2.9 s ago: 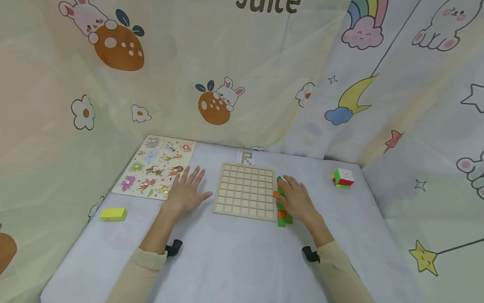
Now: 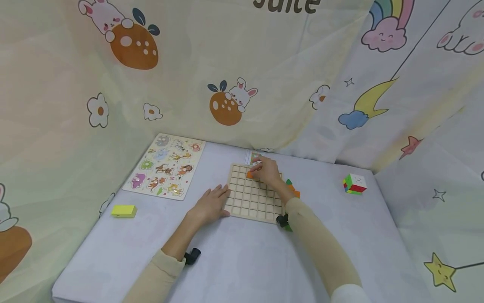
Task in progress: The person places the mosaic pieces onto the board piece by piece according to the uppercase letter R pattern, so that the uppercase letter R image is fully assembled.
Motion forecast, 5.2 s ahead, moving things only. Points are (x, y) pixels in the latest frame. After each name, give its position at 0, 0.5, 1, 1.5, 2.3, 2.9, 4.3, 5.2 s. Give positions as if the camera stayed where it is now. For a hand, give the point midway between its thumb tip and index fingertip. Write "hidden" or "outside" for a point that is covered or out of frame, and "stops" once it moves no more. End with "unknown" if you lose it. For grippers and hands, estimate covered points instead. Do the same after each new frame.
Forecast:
green square mosaic tile: hidden hidden hidden (290, 194) (290, 195) (288, 195) (257, 177) (257, 178)
right hand: (253, 168) (252, 172) (268, 170) (285, 174) (293, 194) (291, 192) (260, 173) (267, 172)

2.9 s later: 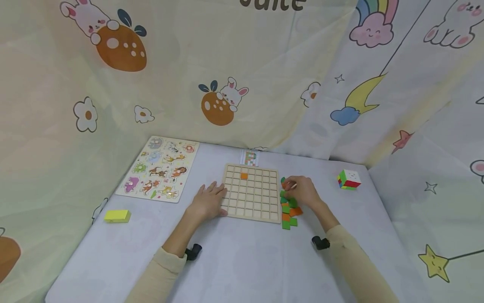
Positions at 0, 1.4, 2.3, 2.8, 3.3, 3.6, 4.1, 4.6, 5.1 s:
green square mosaic tile: (283, 194) (251, 176) stops
orange square mosaic tile: hidden hidden hidden (286, 186) (286, 186) (284, 186) (281, 182) (265, 178) (258, 178)
right hand: (286, 190) (255, 172) (261, 171) (281, 176) (288, 185) (288, 185) (285, 178) (269, 172) (262, 173)

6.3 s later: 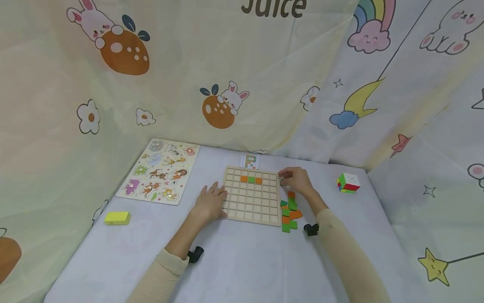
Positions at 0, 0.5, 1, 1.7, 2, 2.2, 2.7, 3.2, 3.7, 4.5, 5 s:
dark green quarter-circle mosaic tile: (283, 183) (284, 184) (283, 183) (269, 181) stops
green square mosaic tile: hidden hidden hidden hidden hidden hidden hidden (291, 201) (291, 201) (290, 200) (274, 195)
right hand: (283, 179) (286, 183) (285, 180) (272, 177) (270, 178) (268, 178) (271, 177) (281, 181) (291, 196) (290, 199) (276, 189)

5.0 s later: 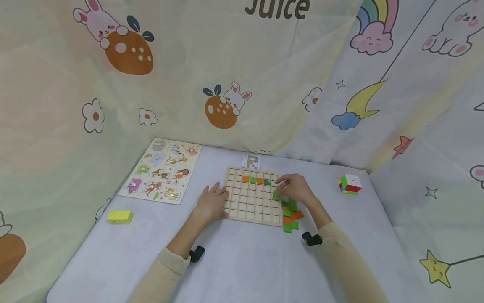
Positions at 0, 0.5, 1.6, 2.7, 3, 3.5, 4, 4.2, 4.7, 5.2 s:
green square mosaic tile: (276, 195) (259, 187) (244, 185) stops
orange square mosaic tile: (292, 195) (292, 195) (292, 195) (292, 195) (292, 195) (292, 195) (293, 196) (293, 195) (289, 194) (271, 192)
right hand: (278, 189) (262, 181) (247, 182) (274, 182) (284, 185) (293, 193) (295, 194) (296, 195) (292, 191) (273, 189)

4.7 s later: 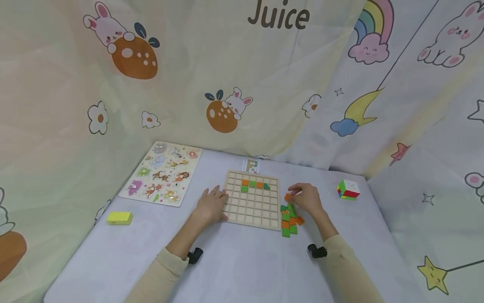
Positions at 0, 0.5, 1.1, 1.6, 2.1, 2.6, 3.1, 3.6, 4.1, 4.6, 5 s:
orange square mosaic tile: (288, 198) (270, 195) (250, 196) (243, 196) stops
green square mosaic tile: (292, 209) (292, 209) (292, 209) (292, 209) (292, 209) (292, 209) (292, 209) (292, 208) (289, 204) (275, 199) (266, 196)
right hand: (291, 195) (272, 192) (253, 192) (245, 192) (250, 192) (270, 192) (291, 203) (294, 206) (292, 201) (278, 195) (270, 190)

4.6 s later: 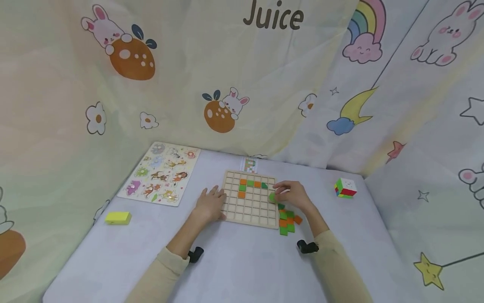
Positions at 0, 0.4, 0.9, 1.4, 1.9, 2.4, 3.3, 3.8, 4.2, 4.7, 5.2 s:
green square mosaic tile: (272, 198) (264, 195) (250, 196) stops
orange square mosaic tile: hidden hidden hidden hidden hidden hidden (283, 213) (272, 204) (262, 198) (256, 197) (257, 197)
right hand: (275, 193) (267, 189) (254, 188) (252, 191) (262, 192) (281, 201) (283, 212) (274, 198) (264, 193) stops

